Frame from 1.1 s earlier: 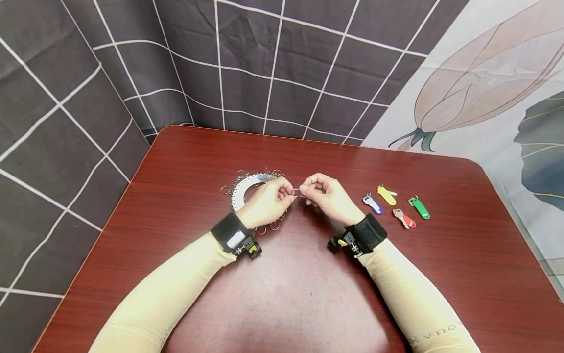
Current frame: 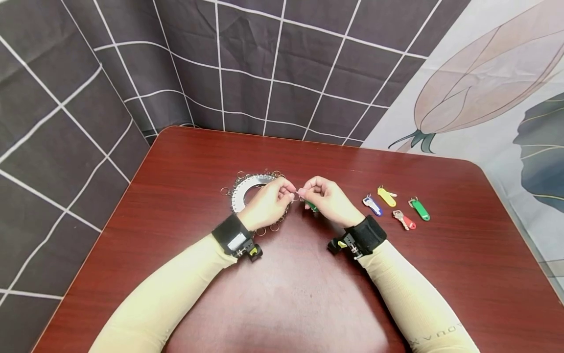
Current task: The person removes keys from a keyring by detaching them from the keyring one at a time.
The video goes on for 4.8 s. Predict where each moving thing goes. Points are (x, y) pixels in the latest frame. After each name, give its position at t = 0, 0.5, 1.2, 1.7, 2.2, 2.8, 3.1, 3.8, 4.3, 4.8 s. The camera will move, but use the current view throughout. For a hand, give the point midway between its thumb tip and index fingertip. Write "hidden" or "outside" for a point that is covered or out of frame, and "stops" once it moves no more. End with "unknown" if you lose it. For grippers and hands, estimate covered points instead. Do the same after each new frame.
key with green tag: (311, 206) (313, 203) (307, 201) (311, 204) (309, 202) (314, 197) (316, 194) (309, 194) (314, 189) (357, 181)
right hand: (305, 194) (307, 189) (302, 203) (304, 199) (301, 203) (303, 194) (306, 192) (303, 195) (309, 187) (364, 177)

